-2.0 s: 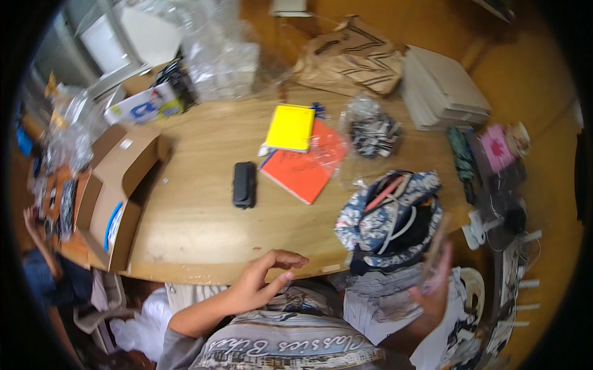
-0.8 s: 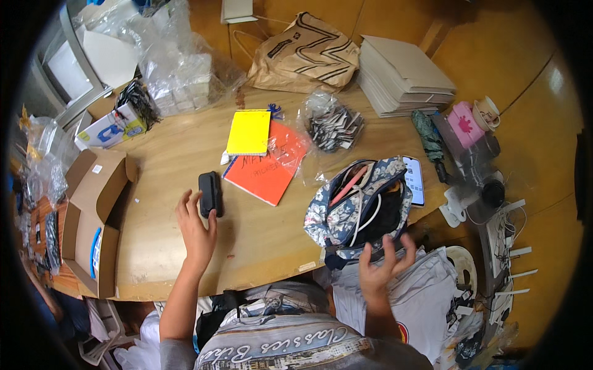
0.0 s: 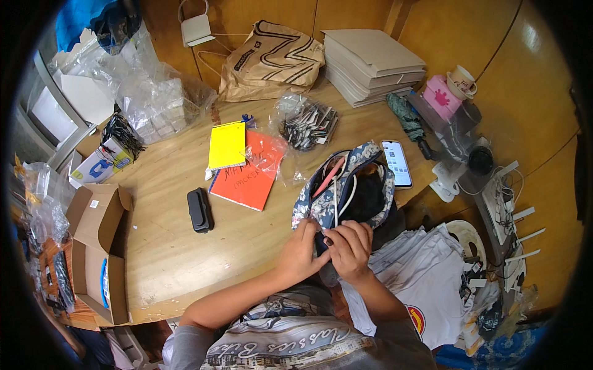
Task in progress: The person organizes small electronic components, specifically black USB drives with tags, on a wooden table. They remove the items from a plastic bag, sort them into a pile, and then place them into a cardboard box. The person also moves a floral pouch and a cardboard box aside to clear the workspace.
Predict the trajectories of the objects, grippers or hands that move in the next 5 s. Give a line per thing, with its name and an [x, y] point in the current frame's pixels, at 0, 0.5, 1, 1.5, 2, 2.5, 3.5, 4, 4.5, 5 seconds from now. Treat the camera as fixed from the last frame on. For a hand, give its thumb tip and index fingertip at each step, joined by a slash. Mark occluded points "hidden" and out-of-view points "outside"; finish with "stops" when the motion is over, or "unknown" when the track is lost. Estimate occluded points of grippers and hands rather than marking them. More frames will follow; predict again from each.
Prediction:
blue floral pouch: [343, 192] [336, 189] [329, 196] [328, 214] [330, 219] [324, 219] [304, 199] [312, 207] [319, 205] [322, 191]
left hand: [325, 247]/[319, 227] [313, 237]/[306, 227] [305, 251]/[293, 241] [348, 185]/[337, 174] [360, 194]/[380, 177] [353, 185]/[360, 177] [265, 194]/[261, 203] [308, 275]/[295, 269] [299, 271]/[281, 269] [314, 252]/[307, 253]
right hand: [332, 241]/[332, 230] [366, 170]/[371, 171] [362, 164]/[362, 165] [348, 204]/[351, 200] [353, 210]/[359, 208] [347, 218]/[352, 213] [365, 187]/[364, 182] [322, 229]/[319, 210] [298, 246]/[298, 241] [295, 219]/[288, 209]

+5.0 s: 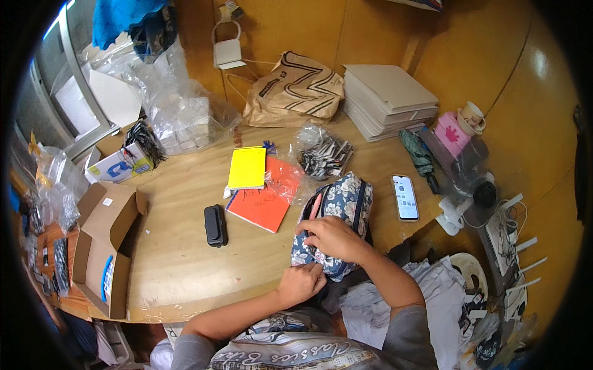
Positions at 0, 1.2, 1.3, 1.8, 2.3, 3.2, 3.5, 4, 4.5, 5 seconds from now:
blue floral pouch: [335, 219] [345, 221] [345, 216] [394, 65] [390, 69] [389, 64] stops
yellow and orange notebooks: [258, 184] [258, 184] [258, 184] [258, 184] [258, 184] [269, 203] [276, 211] [320, 208] [368, 162] [373, 167]
small white paper packet: hidden hidden hidden hidden hidden [238, 187] [238, 187] [238, 187] [249, 183] [95, 241]
left hand: [322, 275]/[314, 276] [349, 264]/[350, 253] [350, 263]/[353, 253] [311, 244]/[307, 227] [312, 244]/[308, 232] [297, 254]/[296, 240] [261, 231]/[239, 205] [244, 241]/[236, 219] [246, 188]/[239, 182] [101, 241]/[93, 243]
right hand: [308, 242]/[302, 232] [348, 247]/[357, 230] [356, 242]/[362, 229] [420, 72]/[425, 62] [392, 70]/[409, 74] [281, 191]/[269, 165] [282, 199]/[278, 176] [353, 189]/[370, 162] [372, 171]/[363, 172] [285, 211]/[281, 199]

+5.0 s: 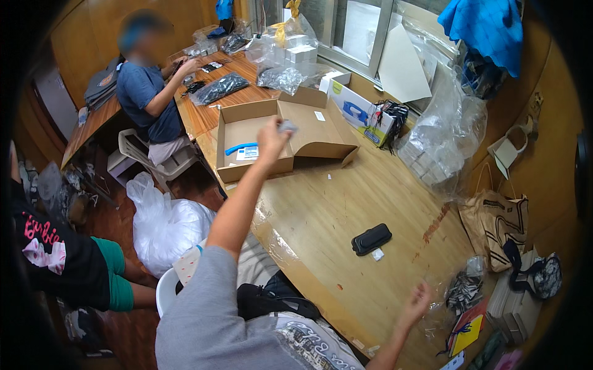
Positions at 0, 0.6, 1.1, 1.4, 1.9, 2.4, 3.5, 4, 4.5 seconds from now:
black case: [372, 240] [372, 240] [372, 240] [372, 240] [399, 236] [326, 258] [350, 274] hidden hidden
brown cardboard box with lid: [283, 134] [288, 166] [319, 200] [314, 195] [316, 195] [297, 180] [301, 201] [313, 257] [311, 244]
small white square piece: [377, 254] [400, 228] hidden hidden hidden hidden hidden hidden hidden
left hand: [290, 132]/[282, 124] [303, 221]/[296, 211] [250, 197]/[245, 185] [238, 197]/[242, 193] [249, 183]/[253, 181] [263, 151]/[266, 148] [230, 199]/[229, 185] [226, 228]/[234, 214] [257, 267]/[262, 241]
right hand: [415, 291]/[423, 282] [402, 230]/[404, 229] [395, 179]/[387, 183] [375, 182]/[378, 178] [396, 251]/[405, 229] [318, 249]/[322, 226] [372, 206]/[382, 178] [372, 276]/[381, 241] [368, 296]/[382, 267]

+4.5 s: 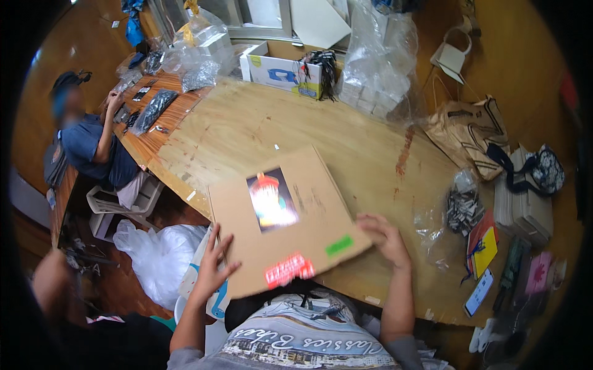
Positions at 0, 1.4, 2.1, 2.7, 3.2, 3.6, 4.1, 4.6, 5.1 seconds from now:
brown cardboard box with lid: [283, 220] [303, 193] [302, 191] [288, 182] [348, 155] [538, 171] [568, 223] [556, 224] [553, 217]
left hand: [240, 263]/[232, 237] [284, 172]/[300, 128] [281, 177]/[301, 132] [234, 188]/[224, 157] [234, 192]/[214, 163] [387, 192]/[403, 154] [374, 220]/[380, 204] stops
right hand: [360, 250]/[360, 216] [339, 230]/[351, 219] [326, 232]/[338, 219] [343, 225]/[352, 195] [408, 209]/[408, 178] [525, 239]/[537, 241] [559, 210]/[568, 239] [550, 204]/[547, 229] [540, 206]/[544, 215]

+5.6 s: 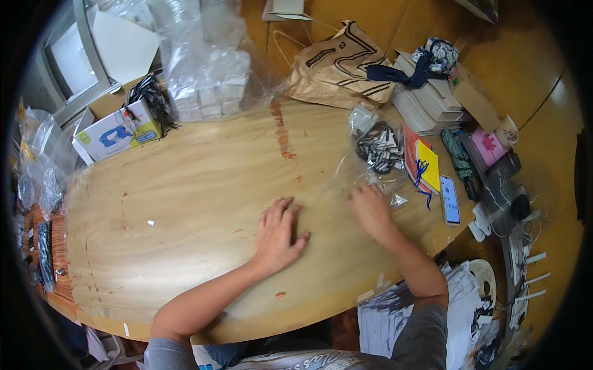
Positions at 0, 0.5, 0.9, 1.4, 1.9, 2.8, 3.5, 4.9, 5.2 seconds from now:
cream tote bag with blue print: [186, 357] [186, 357] [186, 357] [186, 357] [186, 357] [186, 357] [186, 357] [197, 342] [199, 342]
left hand: [304, 235]/[298, 207] [190, 310]/[192, 289] outside outside outside outside [212, 369]/[213, 368] outside [203, 360]/[213, 366]
right hand: [353, 200]/[353, 192] [330, 242]/[327, 231] [348, 349]/[348, 343] [373, 359]/[376, 355] [381, 367]/[384, 364] [350, 366]/[354, 366] [346, 338]/[350, 339] [301, 368]/[290, 356] [305, 365]/[295, 355]

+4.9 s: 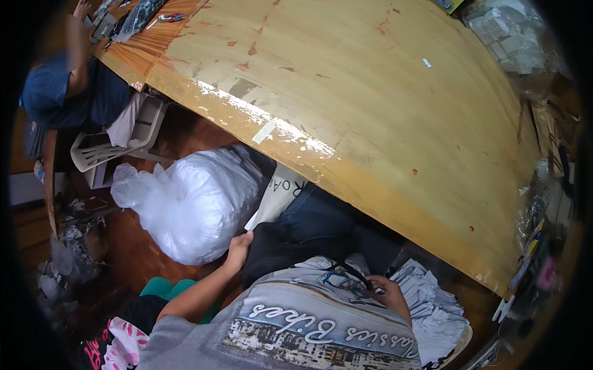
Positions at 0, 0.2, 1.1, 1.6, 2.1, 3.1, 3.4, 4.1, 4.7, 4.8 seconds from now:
plastic bag of black USB drives: outside outside outside outside outside outside outside outside [239, 25] [253, 36]
left hand: [250, 231]/[260, 239] [264, 218]/[264, 230] outside outside [428, 39]/[441, 18] outside outside outside [318, 112]/[345, 71] [334, 150]/[362, 106]
right hand: [364, 297]/[366, 278] [371, 296]/[373, 281] [436, 160]/[436, 150] [431, 141]/[428, 131] [413, 123]/[403, 105] [353, 102]/[341, 85] [357, 100]/[344, 80] [321, 58]/[297, 33] [262, 45]/[252, 17] [267, 65]/[256, 32]

